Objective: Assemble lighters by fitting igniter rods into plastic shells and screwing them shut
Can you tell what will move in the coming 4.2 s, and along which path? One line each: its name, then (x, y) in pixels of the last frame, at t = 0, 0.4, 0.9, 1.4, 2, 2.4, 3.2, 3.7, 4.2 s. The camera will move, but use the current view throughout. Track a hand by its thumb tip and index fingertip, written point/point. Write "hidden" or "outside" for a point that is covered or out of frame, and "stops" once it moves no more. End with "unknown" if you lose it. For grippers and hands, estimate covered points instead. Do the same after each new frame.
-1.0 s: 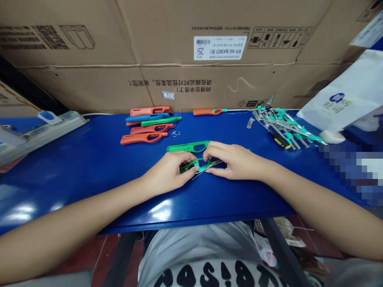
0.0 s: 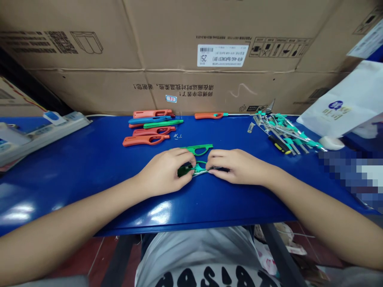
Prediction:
left hand: (191, 170)/(194, 168) (194, 173)/(196, 170) (195, 174)/(198, 170) (197, 176)/(198, 172) (196, 175)/(199, 168) (196, 174)/(199, 168) (197, 172)/(196, 164) (196, 171)/(199, 159) (197, 173)/(204, 161)
right hand: (212, 172)/(209, 173) (207, 176)/(202, 175) (211, 181)/(212, 180) (212, 173)/(212, 175) (213, 171)/(209, 173) (215, 170)/(209, 172) (208, 176)/(200, 175) (216, 175)/(211, 175) (215, 171)/(212, 173)

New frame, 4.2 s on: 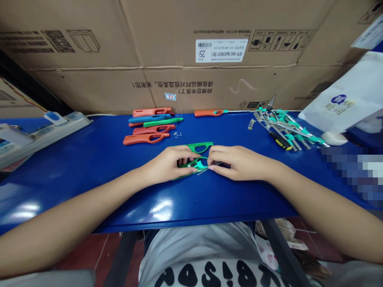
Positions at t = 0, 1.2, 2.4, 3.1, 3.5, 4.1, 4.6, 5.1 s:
green lighter shell half, hollow inner side: (193, 167) (197, 166) (203, 168) (202, 167) (202, 169) (202, 169) (205, 170) (205, 170)
metal igniter rod with teal ends: (203, 167) (230, 163) (235, 168) (236, 167) (227, 168) (212, 169) stops
small clear gas tank with white valve: hidden hidden (230, 138) (218, 143) (200, 161) (196, 157) (199, 164) (200, 166)
left hand: (197, 170)/(204, 159) (195, 173)/(201, 161) (194, 175)/(207, 167) (196, 161)/(198, 164) (203, 165)/(203, 156) (202, 162)/(200, 160) (201, 170)/(201, 167) (201, 173)/(203, 169)
right hand: (215, 168)/(212, 170) (231, 136)/(230, 134) (228, 139)/(224, 135) (225, 144)/(224, 143) (207, 165)/(203, 161) (214, 173)/(213, 174) (212, 171)/(217, 166) (208, 170)/(211, 170)

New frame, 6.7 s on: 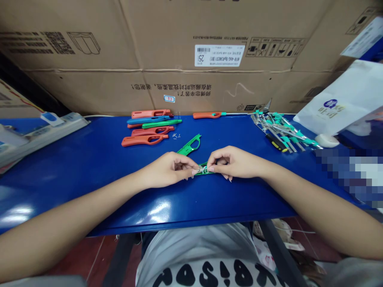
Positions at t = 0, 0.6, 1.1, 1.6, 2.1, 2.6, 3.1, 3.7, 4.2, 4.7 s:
right hand: (206, 172)/(208, 172) (205, 169)/(207, 171) (204, 170)/(207, 171) (204, 171)/(206, 171) (204, 171)/(206, 171) (204, 166)/(207, 167) (204, 167)/(206, 168) (205, 166)/(208, 167) (204, 167)/(207, 168) (211, 162)/(204, 157)

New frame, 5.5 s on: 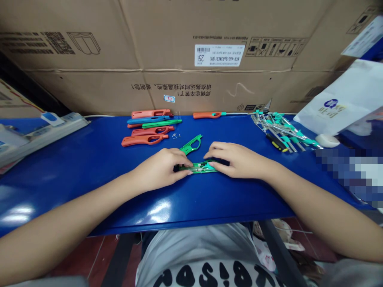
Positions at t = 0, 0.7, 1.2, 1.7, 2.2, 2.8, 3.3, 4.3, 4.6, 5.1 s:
left hand: (192, 172)/(196, 170) (193, 174)/(197, 173) (195, 174)/(199, 172) (193, 174)/(197, 172) (195, 176)/(204, 169) (196, 175)/(210, 173) (194, 175)/(207, 173) (192, 174)/(205, 171) stops
right hand: (211, 165)/(203, 162) (205, 167)/(203, 166) (204, 166)/(202, 166) (204, 165)/(202, 166) (221, 168)/(224, 168) (223, 168)/(222, 171) (225, 168)/(222, 170) (225, 162)/(221, 165) stops

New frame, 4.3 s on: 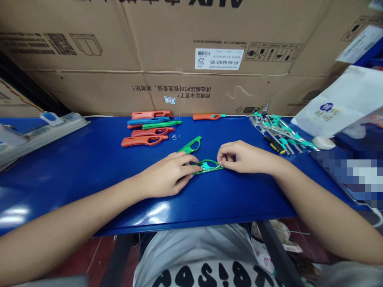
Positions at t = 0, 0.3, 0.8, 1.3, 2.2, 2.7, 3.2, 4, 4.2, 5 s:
green lighter shell cover half: (187, 148) (187, 148) (187, 148) (186, 150) (198, 156) (201, 161) (200, 167) stops
metal igniter rod with teal ends: (215, 167) (215, 168) (215, 168) (227, 166) (227, 166) hidden hidden hidden hidden hidden
left hand: (191, 175)/(204, 172) (192, 175)/(204, 172) (192, 175)/(204, 171) (184, 157)/(180, 151) (195, 161)/(195, 160) (193, 170)/(196, 160) (191, 175)/(195, 168) stops
right hand: (224, 163)/(220, 166) (223, 165)/(220, 165) (223, 165)/(221, 166) (219, 153)/(215, 152) (210, 161)/(206, 151) (210, 168)/(202, 152) (208, 176)/(205, 163) (209, 174)/(204, 164) (208, 175)/(203, 164) (207, 177)/(203, 165)

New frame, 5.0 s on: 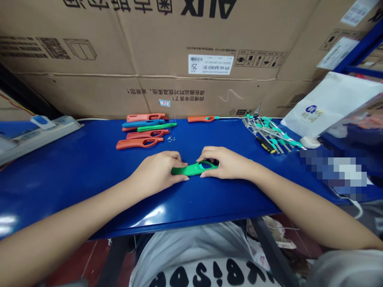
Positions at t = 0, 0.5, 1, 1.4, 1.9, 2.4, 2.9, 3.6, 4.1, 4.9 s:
green lighter shell half, hollow inner side: (193, 173) (192, 169) (191, 169) (192, 159) (192, 159) (192, 169) (193, 172) (194, 166) (190, 159) (175, 147)
green lighter shell cover half: (193, 168) (192, 165) (191, 165) (191, 156) (192, 154) (192, 165) (193, 169) (194, 163) (190, 156) (175, 145)
metal igniter rod with teal ends: hidden (249, 159) (246, 156) (248, 148) (252, 147) (247, 151) (250, 159) hidden hidden (209, 143)
left hand: (186, 177)/(188, 170) (184, 172)/(184, 168) (190, 171)/(185, 172) (187, 165)/(185, 160) (184, 152)/(182, 164) (195, 172)/(197, 169) (193, 177)/(192, 174) (186, 168)/(191, 162) (179, 162)/(183, 159) (170, 151)/(171, 149)
right hand: (201, 178)/(198, 166) (201, 171)/(195, 165) (200, 171)/(198, 169) (206, 160)/(205, 158) (209, 156)/(201, 149) (202, 168)/(195, 161) (201, 174)/(195, 170) (203, 168)/(208, 167) (203, 163)/(199, 152) (223, 146)/(223, 147)

